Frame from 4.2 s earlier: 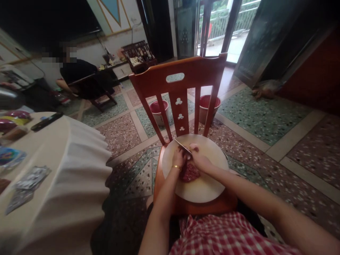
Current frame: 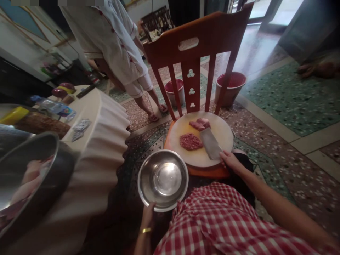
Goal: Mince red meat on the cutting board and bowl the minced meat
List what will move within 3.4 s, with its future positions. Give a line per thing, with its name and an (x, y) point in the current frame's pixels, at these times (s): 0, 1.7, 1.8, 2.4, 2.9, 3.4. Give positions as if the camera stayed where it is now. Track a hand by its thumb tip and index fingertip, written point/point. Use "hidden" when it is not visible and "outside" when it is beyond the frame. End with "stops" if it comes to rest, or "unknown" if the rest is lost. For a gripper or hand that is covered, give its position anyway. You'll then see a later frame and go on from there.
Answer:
steel cleaver: (210, 143) (175, 144) (166, 151) (165, 159) (201, 138) (214, 143)
pile of minced red meat: (191, 142) (174, 141) (166, 155) (158, 175) (166, 178) hidden
left hand: (158, 199)/(157, 199) (171, 142)/(163, 136) (162, 156)/(155, 151) (170, 171)/(165, 160) (178, 146)/(179, 142) (188, 132)/(186, 133)
right hand: (218, 154)/(219, 156) (185, 157)/(184, 158) (180, 166)/(179, 167) (176, 170)/(178, 173) (210, 149)/(211, 150) (221, 155)/(222, 158)

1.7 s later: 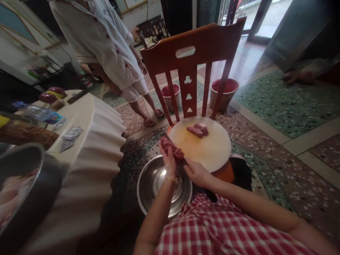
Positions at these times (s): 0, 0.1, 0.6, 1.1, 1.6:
steel cleaver: (174, 152) (165, 160) (164, 168) (200, 145) (214, 149)
pile of minced red meat: (173, 149) (165, 164) (156, 185) (165, 188) hidden
left hand: (170, 149)/(161, 143) (160, 164)/(153, 159) (170, 181)/(164, 169) (177, 153)/(178, 149) (187, 138)/(184, 138)
right hand: (185, 165)/(184, 166) (180, 175)/(179, 177) (176, 180)/(178, 182) (210, 155)/(211, 157) (221, 162)/(222, 164)

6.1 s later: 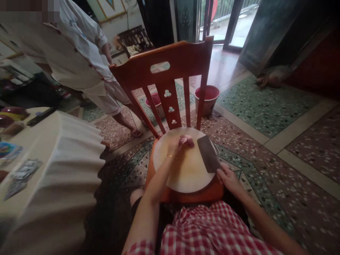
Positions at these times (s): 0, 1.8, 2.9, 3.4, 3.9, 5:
steel cleaver: (208, 154) (175, 163) (200, 159) hidden hidden (171, 162)
strip of red meat: hidden (174, 165) (186, 163) (181, 165) hidden (171, 164)
right hand: (217, 169)/(218, 173) (189, 172)/(183, 164) (209, 174)/(205, 174) unknown

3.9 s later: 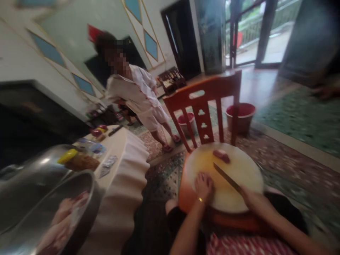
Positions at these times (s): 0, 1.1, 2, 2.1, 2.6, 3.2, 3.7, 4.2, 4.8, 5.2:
steel cleaver: hidden (206, 172) (210, 167) (211, 168) (207, 166) (208, 172) (212, 171) (206, 171) (207, 172) (198, 166)

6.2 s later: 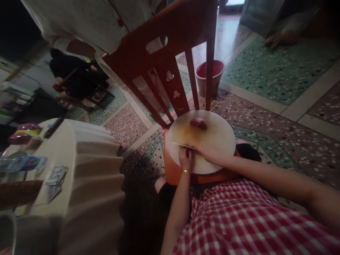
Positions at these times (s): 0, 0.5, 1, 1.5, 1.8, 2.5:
steel cleaver: (184, 146) (182, 144) (189, 144) (190, 144) (191, 144) (186, 144)

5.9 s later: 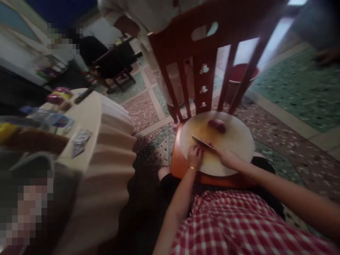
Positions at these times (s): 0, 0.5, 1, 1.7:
steel cleaver: (203, 145) (198, 145) (193, 139) hidden
right hand: (219, 155)/(210, 145) (216, 155)/(206, 146) (209, 151)/(202, 143) unknown

